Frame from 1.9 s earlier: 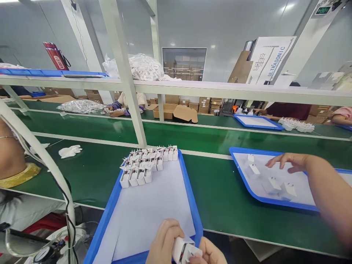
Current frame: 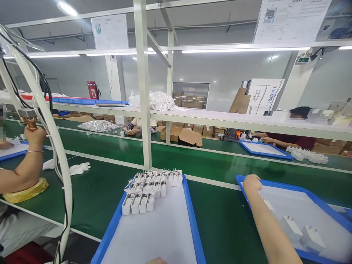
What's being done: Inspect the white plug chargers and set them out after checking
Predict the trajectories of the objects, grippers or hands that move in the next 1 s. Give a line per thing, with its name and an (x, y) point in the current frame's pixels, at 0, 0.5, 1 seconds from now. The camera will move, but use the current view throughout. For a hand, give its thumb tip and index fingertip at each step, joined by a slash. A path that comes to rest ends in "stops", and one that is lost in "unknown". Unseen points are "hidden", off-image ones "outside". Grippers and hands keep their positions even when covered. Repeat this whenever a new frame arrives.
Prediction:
white plug charger: (163, 189) (164, 189) (173, 254)
right hand: (239, 178)/(243, 177) (160, 193)/(162, 190) outside/(171, 255)

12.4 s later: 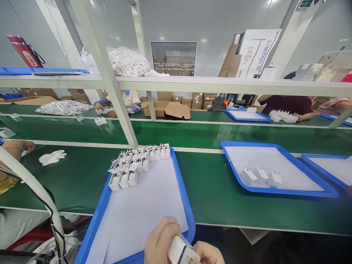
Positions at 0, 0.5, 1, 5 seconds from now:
white plug charger: (133, 178) (133, 178) (133, 178) (179, 229)
left hand: (187, 251)/(178, 241) (194, 250)/(186, 237) (198, 257)/(187, 244) (188, 235)/(178, 225)

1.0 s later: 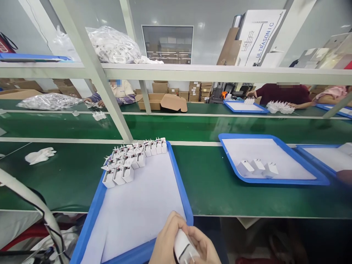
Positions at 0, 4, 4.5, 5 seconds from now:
white plug charger: (128, 174) (175, 232) (181, 233) (183, 229)
left hand: (196, 255)/(185, 240) (185, 231)/(176, 221) (188, 236)/(184, 226) (192, 235)/(185, 224)

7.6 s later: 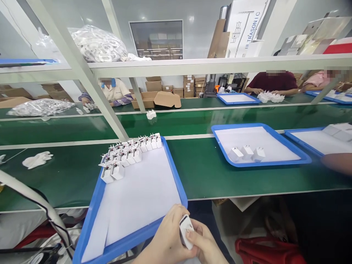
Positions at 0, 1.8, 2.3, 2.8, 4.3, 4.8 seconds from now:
white plug charger: (187, 231) (222, 140) (217, 142) (217, 142) hidden hidden
white plug charger: (137, 155) (137, 155) (137, 155) (139, 174) (173, 214) (174, 224)
right hand: (187, 232)/(180, 225) (221, 133)/(223, 132) (138, 169)/(140, 161) (137, 181)/(133, 174) (198, 178)/(194, 179) unknown

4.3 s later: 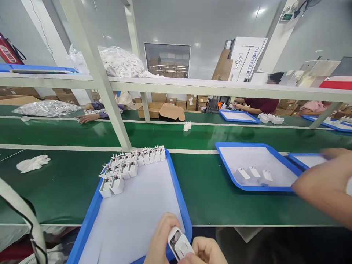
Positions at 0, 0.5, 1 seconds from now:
white plug charger: (180, 244) (180, 258) (184, 260)
left hand: (187, 255)/(179, 236) (188, 253)/(182, 247) (194, 255)/(187, 251)

